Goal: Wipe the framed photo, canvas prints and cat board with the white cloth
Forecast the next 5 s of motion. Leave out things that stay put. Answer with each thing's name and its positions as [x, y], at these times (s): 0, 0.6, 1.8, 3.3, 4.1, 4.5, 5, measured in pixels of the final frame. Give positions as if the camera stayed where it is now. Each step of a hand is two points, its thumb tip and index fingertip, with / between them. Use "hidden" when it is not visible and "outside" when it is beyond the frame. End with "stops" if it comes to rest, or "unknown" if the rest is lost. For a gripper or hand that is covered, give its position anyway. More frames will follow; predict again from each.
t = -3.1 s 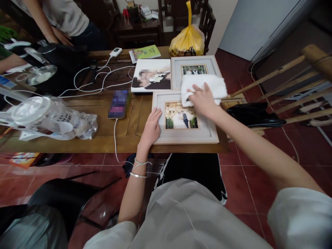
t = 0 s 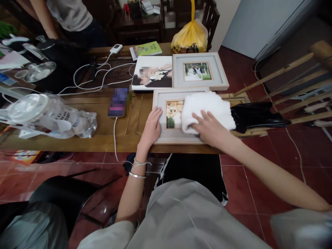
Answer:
white cloth: [207, 113] [205, 95] [195, 99] [180, 115] [209, 122] [186, 124] [229, 125]
left hand: [157, 120]/[166, 110] [157, 120]/[166, 110] [157, 120]/[166, 110] [159, 116]/[162, 104] [162, 118]/[166, 109] stops
right hand: [203, 128]/[191, 126] [198, 111]/[186, 105] [192, 114]/[179, 111] [175, 130]/[167, 131] [202, 138]/[194, 140] [178, 140]/[174, 140] [220, 138]/[213, 140]

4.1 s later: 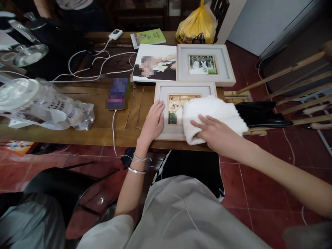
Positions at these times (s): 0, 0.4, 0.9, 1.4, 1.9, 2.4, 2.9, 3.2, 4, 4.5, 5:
white cloth: [213, 119] [188, 120] [234, 122] [184, 78] [222, 79] [231, 129] [215, 95] [215, 103] [214, 128] [208, 86] [212, 135]
left hand: [164, 113]/[168, 103] [161, 113]/[168, 104] [159, 115]/[169, 105] stops
right hand: [205, 135]/[196, 137] [179, 136]/[175, 136] [223, 136]/[215, 138] [175, 94]/[169, 94] [207, 91]/[201, 94] [224, 142]/[209, 141] [204, 111]/[198, 110] unknown

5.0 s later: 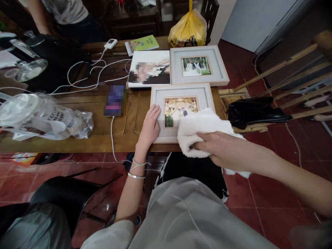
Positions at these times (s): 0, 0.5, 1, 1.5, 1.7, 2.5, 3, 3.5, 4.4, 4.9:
white cloth: [209, 135] [201, 85] [198, 133] [193, 92] [194, 121] [177, 96] [174, 125] [184, 127] [196, 127] [234, 126]
left hand: [155, 119]/[164, 107] [155, 119]/[164, 108] [156, 119]/[164, 106] [156, 119]/[164, 106] [157, 119]/[164, 106] [156, 114]/[157, 98] [157, 109]/[162, 103] [154, 109]/[161, 104] [160, 116]/[165, 105] [157, 118]/[166, 106]
right hand: [211, 148]/[192, 149] [195, 104]/[185, 101] [198, 147]/[181, 147] [186, 109]/[175, 108] [188, 137]/[176, 137] [166, 112]/[158, 109] [162, 141]/[158, 141] [173, 143]/[168, 144] [184, 144]/[179, 145] [228, 142]/[216, 144]

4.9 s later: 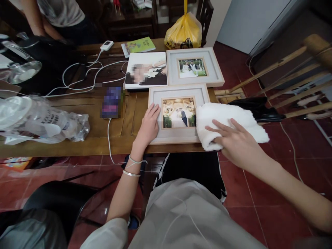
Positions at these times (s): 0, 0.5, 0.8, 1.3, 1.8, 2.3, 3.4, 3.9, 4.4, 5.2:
white cloth: [229, 126] [213, 92] [216, 131] [202, 94] [201, 111] [201, 118] [177, 125] [167, 81] [207, 82] [218, 116]
left hand: [154, 119]/[163, 107] [153, 120]/[163, 106] [153, 120]/[163, 106] [153, 120]/[162, 107] [153, 121]/[163, 107] [154, 120]/[163, 106] [156, 114]/[158, 100] [159, 119]/[164, 109] stops
right hand: [224, 142]/[212, 145] [207, 109]/[196, 108] [215, 146]/[198, 142] [194, 110]/[186, 110] [195, 122]/[182, 120] [193, 132]/[182, 131] [171, 140]/[163, 141] [162, 96]/[155, 97] [197, 93]/[192, 94] [219, 131]/[207, 134]

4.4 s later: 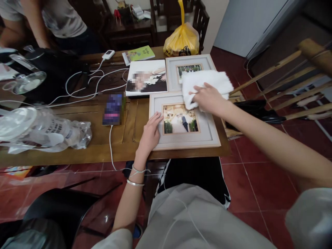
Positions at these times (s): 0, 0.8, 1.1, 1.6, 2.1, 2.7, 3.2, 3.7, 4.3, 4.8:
white cloth: [206, 88] [219, 120] [216, 101] [226, 137] [200, 98] [200, 112] [203, 125] [196, 95] [184, 132] [176, 111]
left hand: [155, 127]/[165, 117] [156, 125]/[166, 114] [159, 120]/[165, 111] [160, 120]/[161, 109] [160, 121]/[162, 110] [161, 121]/[163, 111] [160, 120]/[162, 110] [161, 121]/[163, 112] [159, 118]/[162, 110] [154, 118]/[158, 104]
right hand: [197, 98]/[192, 99] [220, 135]/[208, 139] [211, 116]/[199, 115] [222, 148]/[208, 150] [197, 115]/[186, 114] [197, 127]/[183, 122] [199, 140]/[187, 140] [190, 111]/[179, 108] [183, 146]/[171, 146] [164, 127]/[162, 127]

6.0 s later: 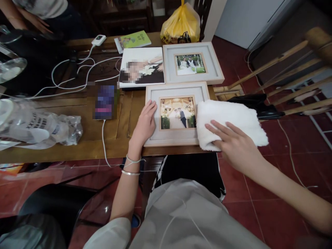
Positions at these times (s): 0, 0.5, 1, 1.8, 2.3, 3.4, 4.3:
white cloth: [230, 125] [185, 78] [216, 81] [199, 85] [209, 137] [190, 99] [175, 105]
left hand: [152, 114]/[160, 104] [152, 114]/[161, 105] [151, 115]/[160, 106] [151, 115]/[159, 107] [151, 115]/[160, 106] [157, 115]/[160, 105] [153, 110]/[157, 97]
right hand: [219, 141]/[212, 144] [175, 97]/[170, 97] [203, 94]/[194, 94] [194, 102]/[185, 99] [210, 150]/[193, 153] [183, 116]/[171, 114] [165, 120]/[159, 122]

